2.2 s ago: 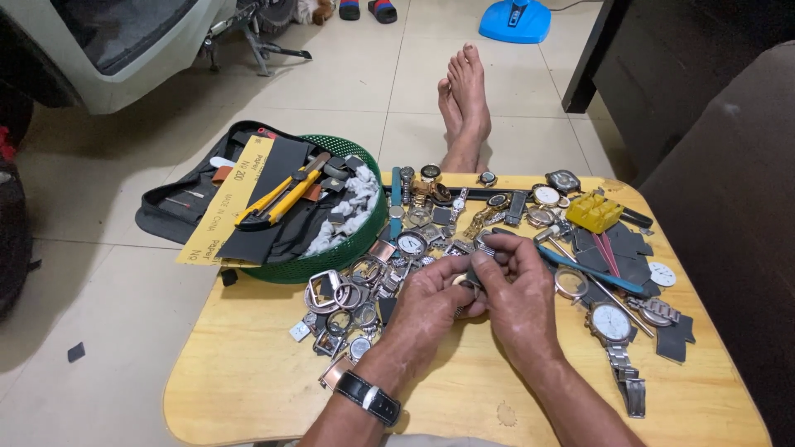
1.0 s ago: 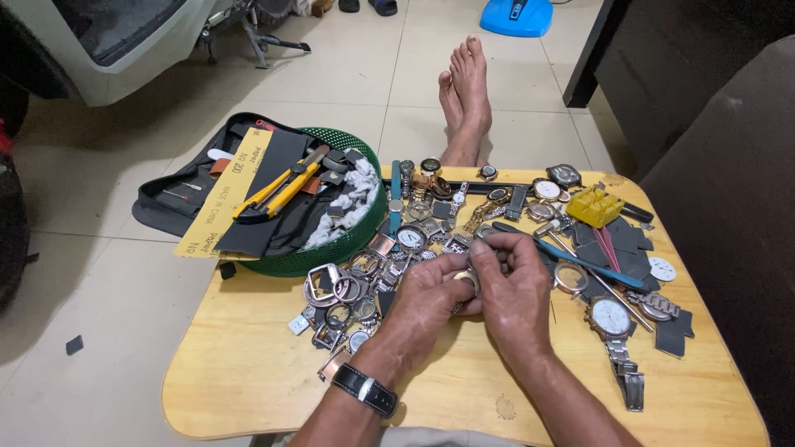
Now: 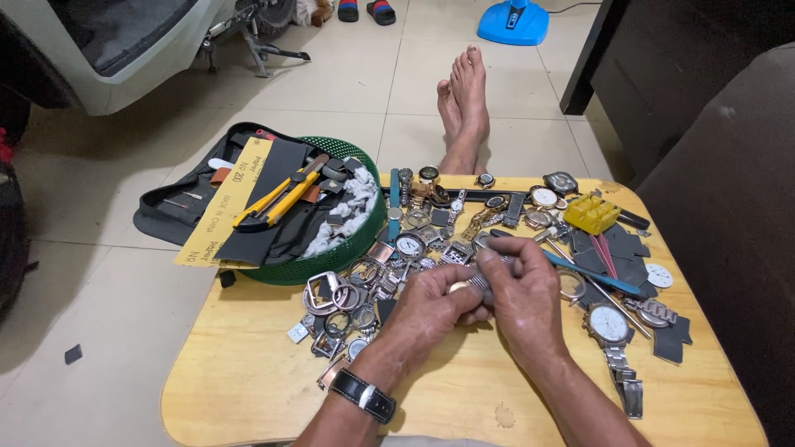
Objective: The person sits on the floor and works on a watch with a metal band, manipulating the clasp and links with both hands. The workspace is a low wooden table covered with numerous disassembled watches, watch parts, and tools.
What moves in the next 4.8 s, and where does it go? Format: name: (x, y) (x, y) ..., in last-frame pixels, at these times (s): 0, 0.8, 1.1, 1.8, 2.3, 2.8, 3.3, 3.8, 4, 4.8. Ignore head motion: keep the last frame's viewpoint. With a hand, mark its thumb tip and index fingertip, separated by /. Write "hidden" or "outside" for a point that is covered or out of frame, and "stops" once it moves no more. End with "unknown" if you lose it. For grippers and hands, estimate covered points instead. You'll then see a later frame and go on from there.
wristwatch with silver metal link band: (476, 284) (478, 284) (478, 285) (481, 286) (477, 284) (478, 286) (484, 285) (480, 284) (486, 285) (469, 269)
small dark gray sandpaper piece: (483, 256) (488, 254) (488, 252) (489, 251) (487, 255) (479, 260) (498, 249) (485, 256) (505, 248) (492, 252)
left hand: (480, 296)/(489, 279) (482, 294)/(490, 282) (480, 297)/(492, 278) (480, 299)/(496, 285) (475, 298)/(488, 275) (477, 296)/(494, 273) (480, 293)/(496, 277) (476, 296)/(489, 272) (480, 299)/(492, 274) (470, 276)/(476, 265)
right hand: (483, 260)/(486, 244) (483, 258)/(482, 241) (487, 249)/(495, 237) (485, 246)/(501, 235) (484, 249)/(503, 237) (474, 256)/(497, 239) (498, 252)/(506, 240) (479, 251)/(499, 237) (504, 242)/(514, 235) (492, 250)/(511, 243)

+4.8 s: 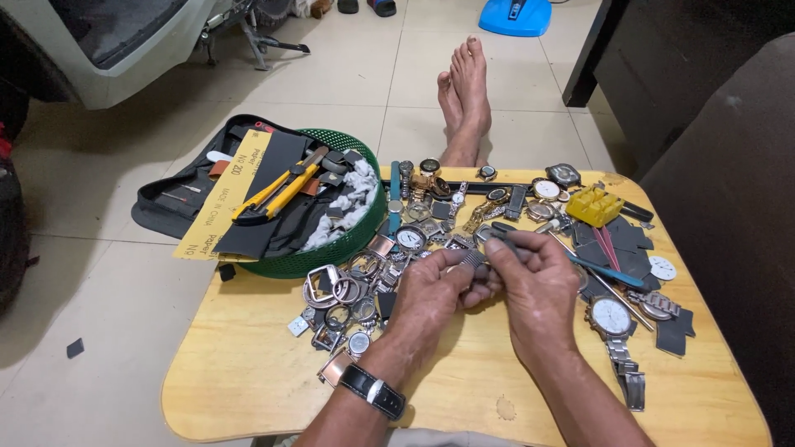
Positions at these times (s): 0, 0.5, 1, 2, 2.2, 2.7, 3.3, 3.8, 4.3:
small dark gray sandpaper piece: (496, 245) (468, 257) (487, 254) (496, 249) (503, 250) (493, 258) (476, 258) (495, 241) (479, 251)
left hand: (473, 269)/(479, 258) (462, 263)/(469, 248) (476, 280)/(465, 243) (474, 283)/(468, 254) (474, 282)/(473, 260) (485, 288)/(487, 281) (481, 276)/(487, 263) (485, 283)/(498, 273) (476, 285)/(491, 261)
right hand: (496, 243)/(514, 236) (470, 246)/(495, 235) (477, 265)/(492, 233) (493, 244)/(506, 229) (484, 249)/(497, 230) (476, 258)/(485, 243) (472, 265)/(482, 240) (495, 243)/(500, 238) (476, 254)/(491, 234)

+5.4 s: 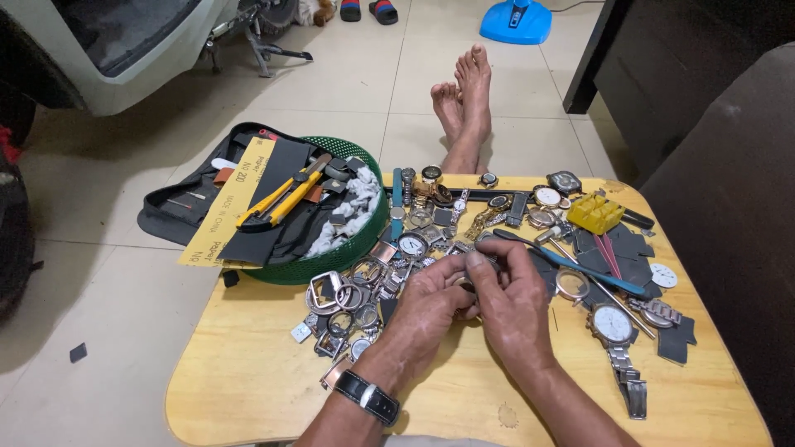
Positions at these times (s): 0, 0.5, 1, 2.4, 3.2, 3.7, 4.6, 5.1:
small dark gray sandpaper piece: (476, 260) (489, 247) (483, 259) (465, 261) (484, 254) (491, 261) (483, 258) (485, 265)
right hand: (471, 263)/(475, 248) (486, 248)/(488, 241) (474, 261)/(479, 245) (464, 261)/(481, 238) (477, 256)/(483, 244) (470, 257)/(479, 245) (475, 258)/(482, 240) (462, 263)/(475, 239)

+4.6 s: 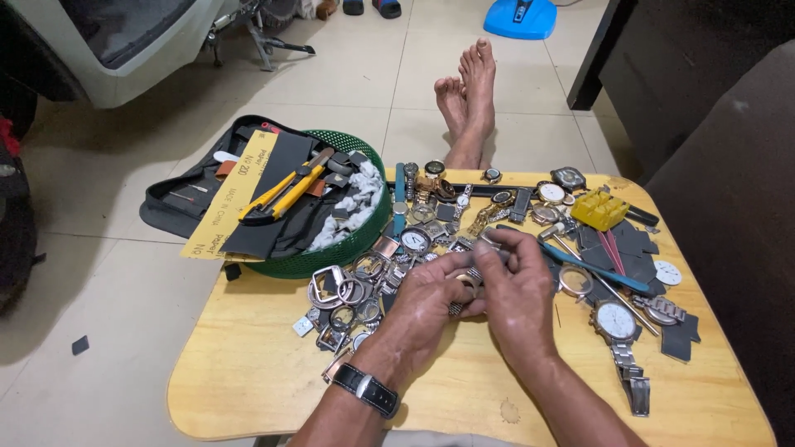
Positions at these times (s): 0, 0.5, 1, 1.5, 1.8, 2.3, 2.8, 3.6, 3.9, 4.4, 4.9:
right hand: (478, 251)/(485, 234) (464, 256)/(478, 233) (466, 253)/(482, 234) (477, 246)/(482, 237) (467, 254)/(473, 248) (474, 255)/(486, 236) (474, 257)/(493, 233) (480, 257)/(503, 226) (482, 253)/(504, 227) (487, 246)/(503, 230) (473, 258)/(480, 246)

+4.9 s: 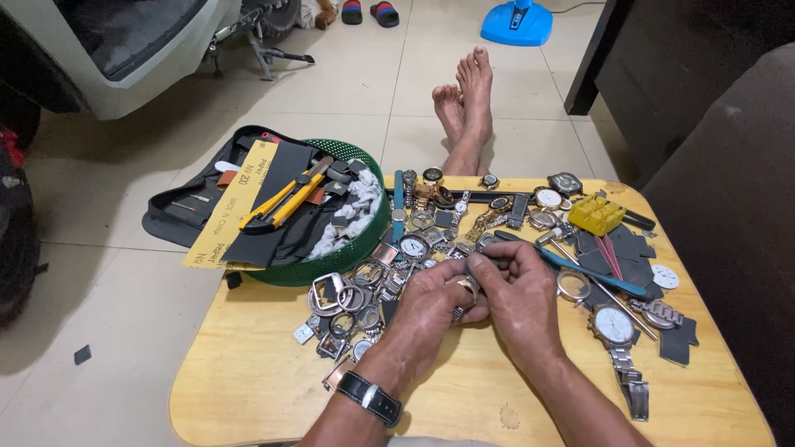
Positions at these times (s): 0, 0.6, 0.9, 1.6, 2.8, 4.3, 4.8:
small dark gray sandpaper piece: (475, 262) (496, 248) (494, 248) (477, 261) (473, 267) (475, 259) (487, 262)
left hand: (472, 299)/(488, 264) (484, 296)/(490, 274) (485, 294)/(495, 277) (480, 296)/(489, 274) (481, 285)/(487, 276) (473, 287)/(485, 272) (476, 295)/(486, 268)
right hand: (472, 265)/(479, 253) (495, 249)/(505, 240) (495, 252)/(506, 239) (477, 264)/(495, 240) (474, 272)/(498, 233) (472, 262)/(482, 256) (474, 263)/(485, 257)

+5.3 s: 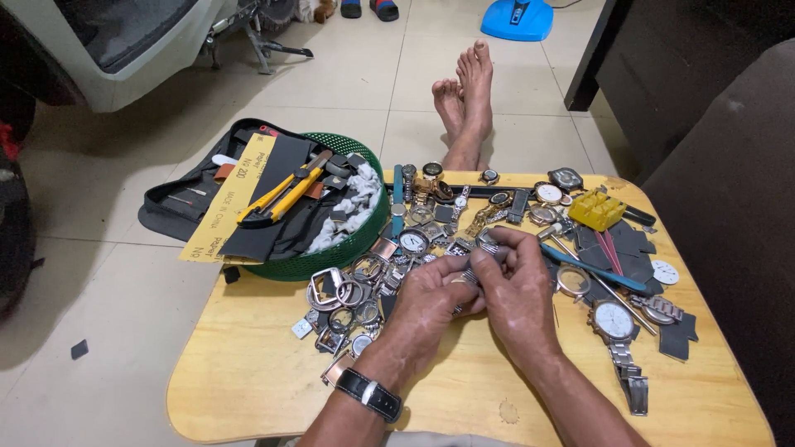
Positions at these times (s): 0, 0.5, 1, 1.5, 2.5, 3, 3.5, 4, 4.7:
wristwatch with silver metal link band: (468, 277) (473, 280) (468, 276) (476, 280) (473, 261) (462, 268) (473, 273) (477, 273) (488, 278)
small dark gray sandpaper piece: (478, 257) (485, 248) (485, 256) (487, 245) (503, 246) (473, 257) (486, 247) (489, 253) (502, 249)
left hand: (476, 290)/(483, 261) (482, 296)/(493, 271) (473, 291)/(481, 262) (481, 297)/(490, 270) (467, 269)/(476, 259) (476, 278)/(480, 248) (473, 285)/(469, 246) (472, 285)/(466, 241) (490, 295)/(489, 278)
right hand: (478, 259)/(489, 231) (480, 250)/(486, 232) (477, 259)/(484, 249) (484, 249)/(489, 240) (505, 239)/(521, 232) (466, 253)/(485, 237) (483, 245)/(492, 233) (488, 249)/(505, 232) (503, 243)/(520, 228)

